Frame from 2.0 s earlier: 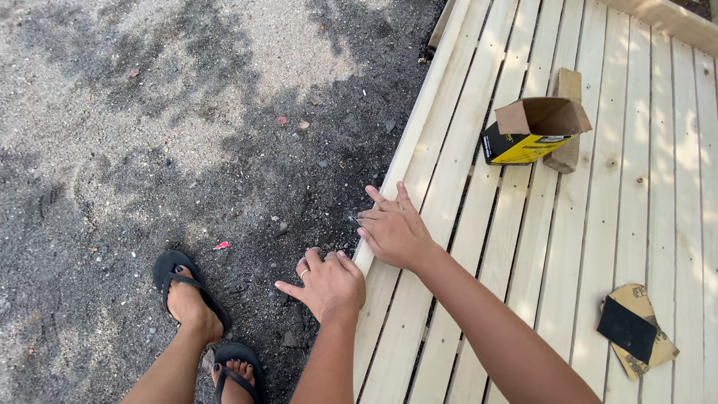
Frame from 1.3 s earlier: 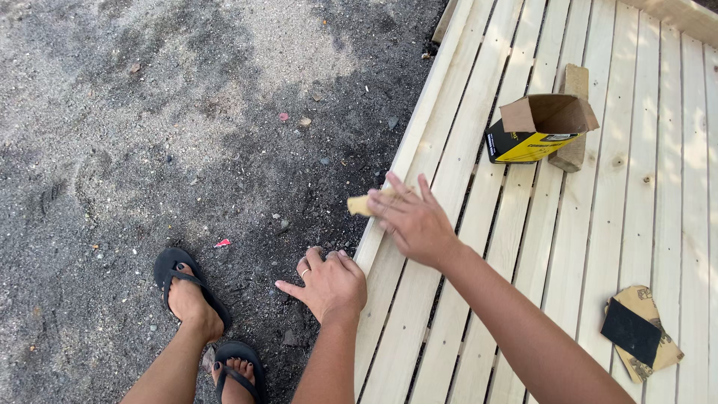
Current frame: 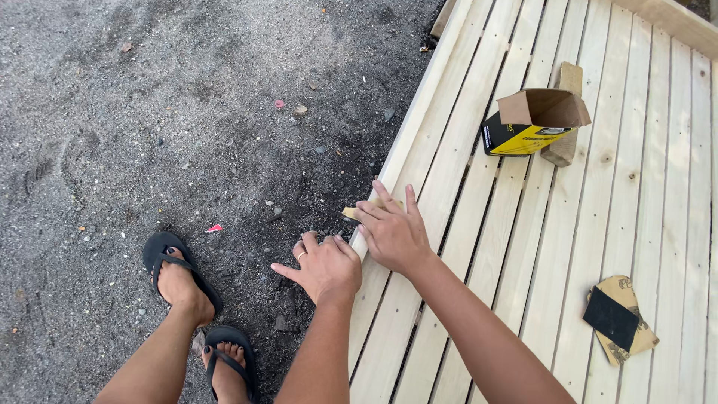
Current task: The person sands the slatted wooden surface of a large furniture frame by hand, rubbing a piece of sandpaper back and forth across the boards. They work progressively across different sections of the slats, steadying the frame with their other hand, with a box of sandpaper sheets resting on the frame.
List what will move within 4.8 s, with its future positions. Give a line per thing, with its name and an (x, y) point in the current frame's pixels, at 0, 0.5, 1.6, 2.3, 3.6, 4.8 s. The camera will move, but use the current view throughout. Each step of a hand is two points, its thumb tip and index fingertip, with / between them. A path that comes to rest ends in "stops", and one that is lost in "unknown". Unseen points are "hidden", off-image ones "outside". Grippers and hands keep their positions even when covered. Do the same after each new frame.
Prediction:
tan folded sandpaper piece: (370, 212) (359, 232) (361, 220) (371, 209) (364, 231) (403, 241)
right hand: (371, 235)/(364, 220) (367, 224)/(357, 212) (376, 224)/(363, 211) (371, 230)/(364, 216) (379, 230)/(366, 211) (390, 251)/(391, 224)

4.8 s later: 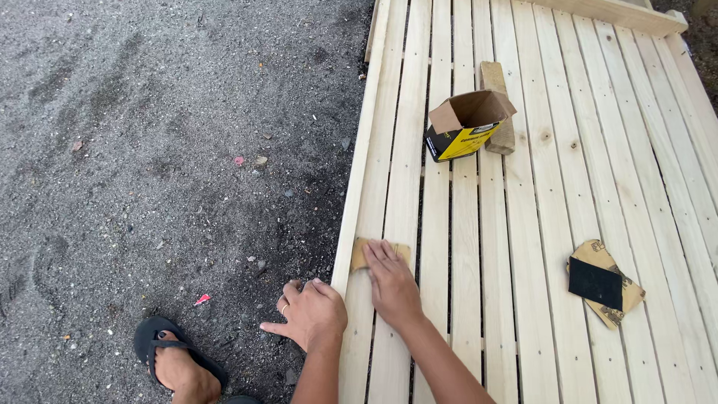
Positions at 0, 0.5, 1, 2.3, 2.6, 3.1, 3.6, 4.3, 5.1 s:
tan folded sandpaper piece: (379, 255) (379, 245) (394, 213) (473, 186) (483, 335) (497, 224) (507, 371) (507, 223) (540, 221)
left hand: (315, 285)/(315, 291) (315, 283)/(315, 291) (315, 284)/(314, 291) (418, 324)/(407, 293) (414, 316)/(404, 284) (448, 329)/(440, 296) (446, 323)/(439, 290) (444, 326)/(436, 294) (448, 329)/(441, 297)
right hand: (369, 268)/(363, 242) (373, 264)/(364, 237) (385, 225)/(382, 200) (460, 192)/(461, 174) (475, 358)/(474, 329) (484, 234)/(486, 210) (497, 385)/(496, 354) (496, 232)/(497, 211) (532, 226)/(538, 207)

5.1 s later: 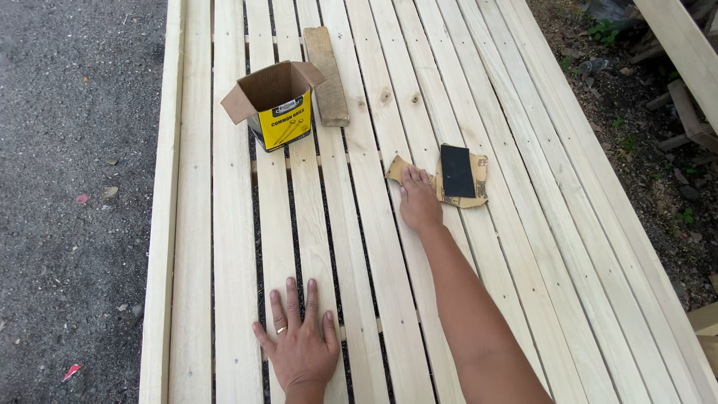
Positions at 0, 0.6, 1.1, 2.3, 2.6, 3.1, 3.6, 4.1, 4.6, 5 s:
tan folded sandpaper piece: (408, 175) (448, 373) (396, 154) (425, 267) (424, 280) (408, 217) (416, 245) (418, 253) (445, 331) (441, 352)
left hand: (327, 312)/(311, 282) (323, 308)/(310, 278) (323, 310)/(308, 280) (323, 307)/(309, 274) (323, 312)/(307, 282) (323, 309)/(309, 278) (323, 316)/(307, 286) (320, 316)/(305, 285) (324, 318)/(309, 286) (343, 322)/(337, 291)
right hand: (401, 183)/(404, 162) (435, 384)/(432, 352) (384, 161)/(381, 141) (418, 286)/(413, 259) (418, 297)/(413, 270) (402, 235)/(397, 212) (410, 263)/(405, 239) (411, 271)/(407, 246) (408, 339)/(441, 314) (407, 361)/(438, 334)

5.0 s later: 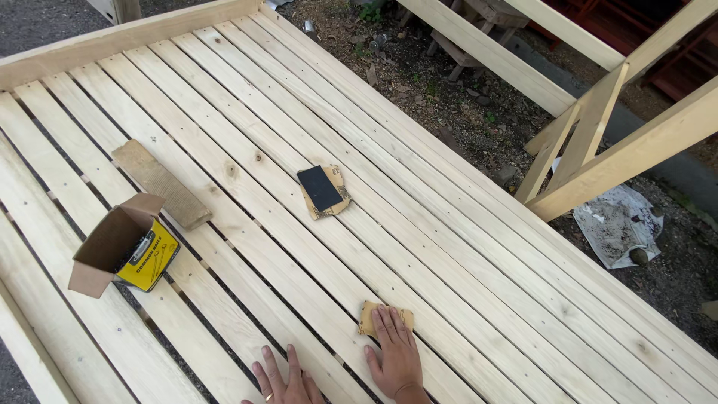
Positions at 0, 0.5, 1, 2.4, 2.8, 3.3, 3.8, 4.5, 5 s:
tan folded sandpaper piece: (386, 320) (376, 360) (375, 368) (374, 342) (381, 337) (385, 330) (383, 331) (371, 346) (349, 335)
stack of black and tan sandpaper sheets: (322, 190) (322, 190) (322, 190) (310, 208) (231, 182) (175, 160) stops
yellow and black cardboard nail box: (127, 247) (127, 247) (127, 247) (127, 247) (127, 247) (127, 247) (109, 261) hidden hidden
wooden block: (162, 185) (162, 185) (162, 185) (162, 185) (162, 185) (131, 169) (101, 155) (101, 155) hidden
left hand: (302, 357)/(282, 337) (314, 346)/(313, 312) (309, 332)/(310, 301) (295, 259)/(320, 238) (218, 221)/(241, 197) (147, 246)/(186, 211) (82, 337)/(133, 303) (245, 246)/(256, 228) (286, 240)/(303, 225)
right hand: (367, 345)/(376, 309) (357, 375)/(365, 341) (355, 399)/(365, 353) (353, 340)/(374, 322) (359, 337)/(380, 321) (365, 328)/(385, 313) (362, 330)/(382, 313) (354, 346)/(369, 329) (332, 323)/(351, 311)

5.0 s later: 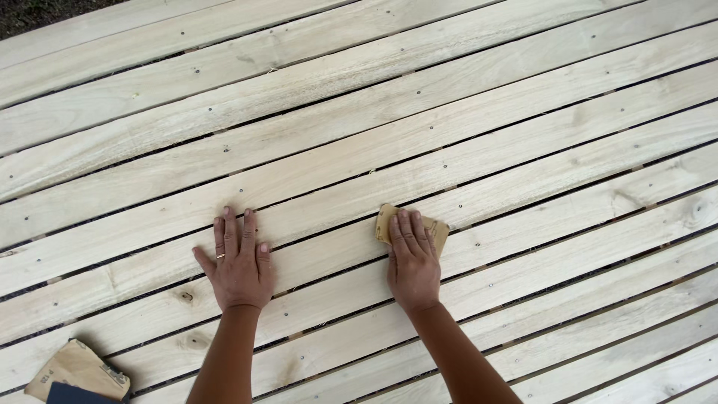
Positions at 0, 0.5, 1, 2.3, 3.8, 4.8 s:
tan folded sandpaper piece: (412, 229) (517, 213) (475, 229) (428, 236) (376, 174) (431, 228)
left hand: (262, 241)/(249, 210) (253, 251)/(244, 217) (258, 236)/(246, 206) (292, 237)/(277, 205) (228, 216)/(206, 188) (301, 178)/(292, 143)
right hand: (389, 240)/(389, 213) (488, 216)/(497, 190) (444, 237)/(451, 213) (410, 250)/(411, 220) (380, 184)/(372, 155) (405, 238)/(417, 212)

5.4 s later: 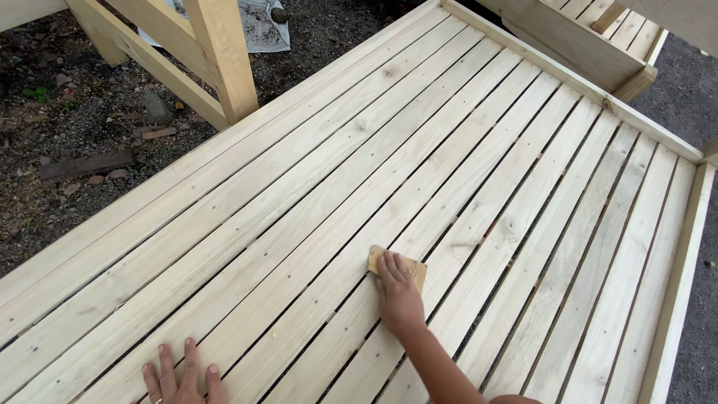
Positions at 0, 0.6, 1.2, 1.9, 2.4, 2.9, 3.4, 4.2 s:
tan folded sandpaper piece: (397, 267) (437, 218) (438, 210) (392, 220) (297, 363) (341, 232) (396, 180) (346, 221)
right hand: (378, 279)/(380, 256) (416, 219)/(424, 201) (418, 215)/(423, 197) (380, 231)/(376, 212) (288, 385)/(274, 361) (326, 247)/(327, 227) (374, 182)/(376, 166) (329, 235)/(330, 214)

